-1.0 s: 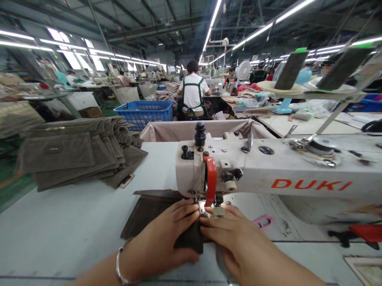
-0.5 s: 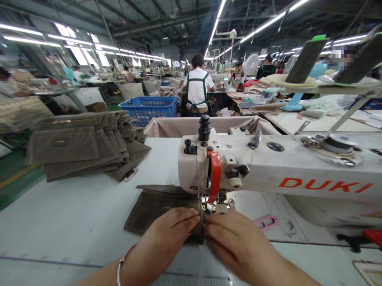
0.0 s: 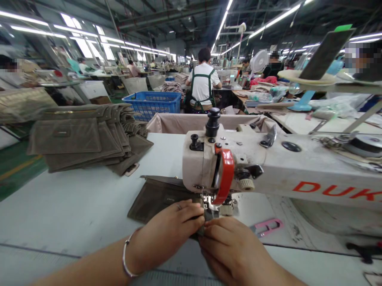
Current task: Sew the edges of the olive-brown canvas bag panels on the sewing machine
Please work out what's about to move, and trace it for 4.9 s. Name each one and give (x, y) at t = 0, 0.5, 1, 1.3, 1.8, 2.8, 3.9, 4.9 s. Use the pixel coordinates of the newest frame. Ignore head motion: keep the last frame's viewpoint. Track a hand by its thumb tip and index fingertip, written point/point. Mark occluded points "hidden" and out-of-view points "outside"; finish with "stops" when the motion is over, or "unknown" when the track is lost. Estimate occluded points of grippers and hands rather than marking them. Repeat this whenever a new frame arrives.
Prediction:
olive-brown canvas bag panel: (167, 203) (170, 198) (171, 198) (171, 196) (171, 197) (172, 188) (166, 219) (179, 240)
left hand: (194, 229)/(207, 223) (196, 226)/(203, 226) (196, 227)/(203, 229) (198, 225)/(205, 224) (196, 223)/(204, 225) (199, 209)/(204, 211) (192, 236)/(207, 213) (171, 213)/(163, 194)
right hand: (206, 247)/(196, 246) (209, 240)/(200, 237) (217, 236)/(203, 229) (216, 238)/(203, 234) (218, 235)/(204, 227) (214, 225)/(202, 212) (216, 228)/(202, 215) (216, 229)/(203, 218)

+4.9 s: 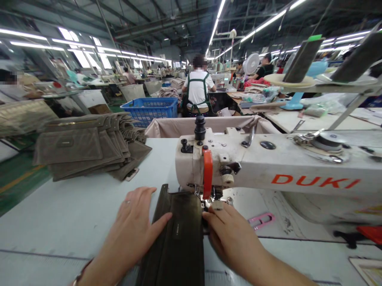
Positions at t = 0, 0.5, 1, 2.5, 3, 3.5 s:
olive-brown canvas bag panel: (178, 237) (180, 237) (176, 240) (178, 242) (178, 223) (178, 209)
left hand: (170, 212)/(161, 195) (160, 223)/(170, 237) outside outside unknown
right hand: (212, 225)/(200, 215) (198, 238)/(206, 237) outside outside unknown

